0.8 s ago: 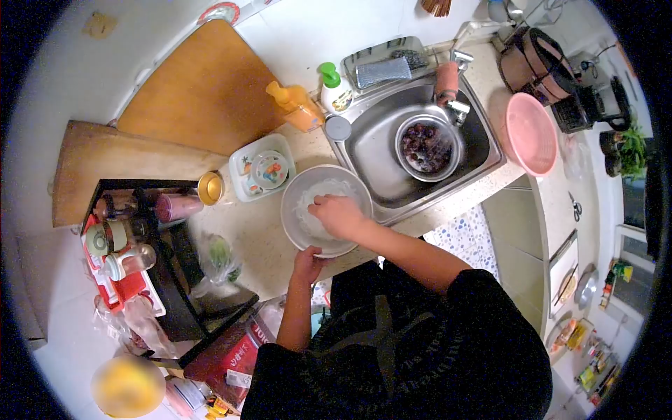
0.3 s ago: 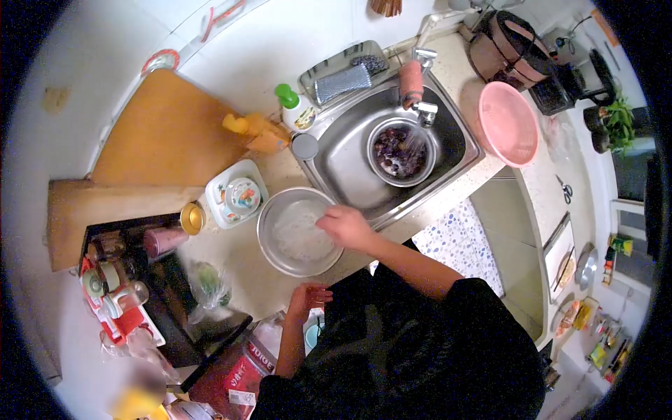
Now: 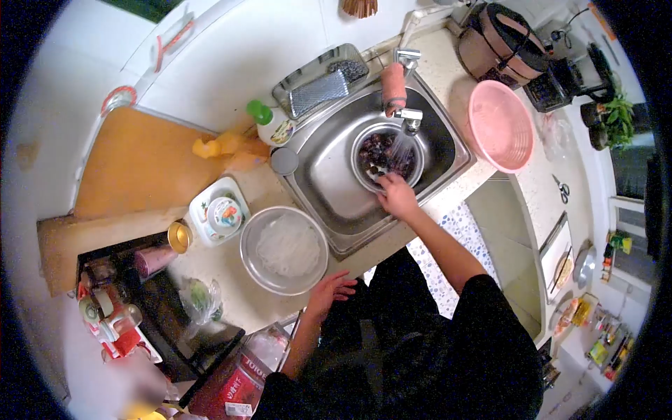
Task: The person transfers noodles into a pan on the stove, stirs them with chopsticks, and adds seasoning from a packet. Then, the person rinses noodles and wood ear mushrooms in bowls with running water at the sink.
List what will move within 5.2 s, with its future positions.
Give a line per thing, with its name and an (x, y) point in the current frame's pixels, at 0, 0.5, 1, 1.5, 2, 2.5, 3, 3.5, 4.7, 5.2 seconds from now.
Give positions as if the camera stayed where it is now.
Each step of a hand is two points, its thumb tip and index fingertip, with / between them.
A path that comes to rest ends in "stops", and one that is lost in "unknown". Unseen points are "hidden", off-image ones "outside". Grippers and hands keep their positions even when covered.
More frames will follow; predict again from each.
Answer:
steel bowl of wood ear mushrooms: (386, 157) (386, 157) (386, 157) (386, 157) (386, 157) (386, 157) (386, 160) (374, 169) (516, 237) (551, 229)
left hand: (339, 279)/(347, 271) (370, 219)/(371, 212) (371, 206)/(374, 202) (360, 198)/(359, 194) (363, 194)/(356, 188) (359, 187)/(353, 183) (366, 180)/(354, 172) (341, 188)/(333, 182) (499, 223)/(496, 212) (547, 208)/(544, 199)
right hand: (381, 194)/(379, 179) (384, 164)/(388, 138) (382, 166)/(369, 148) (420, 125)/(417, 117) (398, 91)/(402, 91) (395, 92)/(394, 87) (414, 148)/(414, 139) (412, 158)/(410, 149) (540, 262)/(539, 253) (565, 258)/(566, 250)

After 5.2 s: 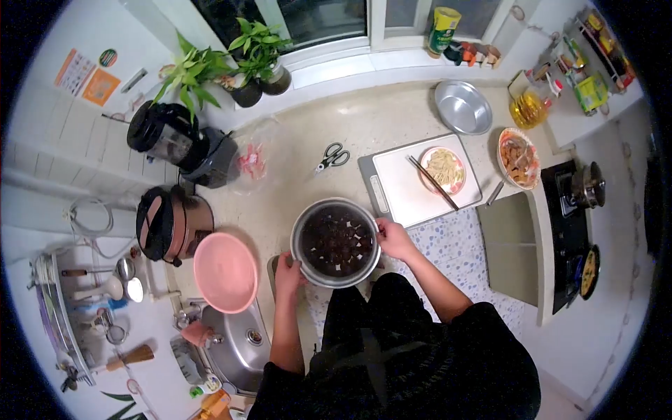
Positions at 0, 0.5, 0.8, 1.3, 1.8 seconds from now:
steel bowl of wood ear mushrooms: (336, 243) (328, 210) (328, 207) (323, 204) (323, 204)
left hand: (298, 260)/(294, 252) (294, 212)/(289, 207) (294, 207)/(288, 201) (398, 197)/(401, 171) (479, 228)/(482, 208)
right hand: (378, 236)/(372, 226) (367, 213)/(367, 204) (369, 212)/(368, 204) (493, 203)/(506, 206) (511, 202)/(509, 207)

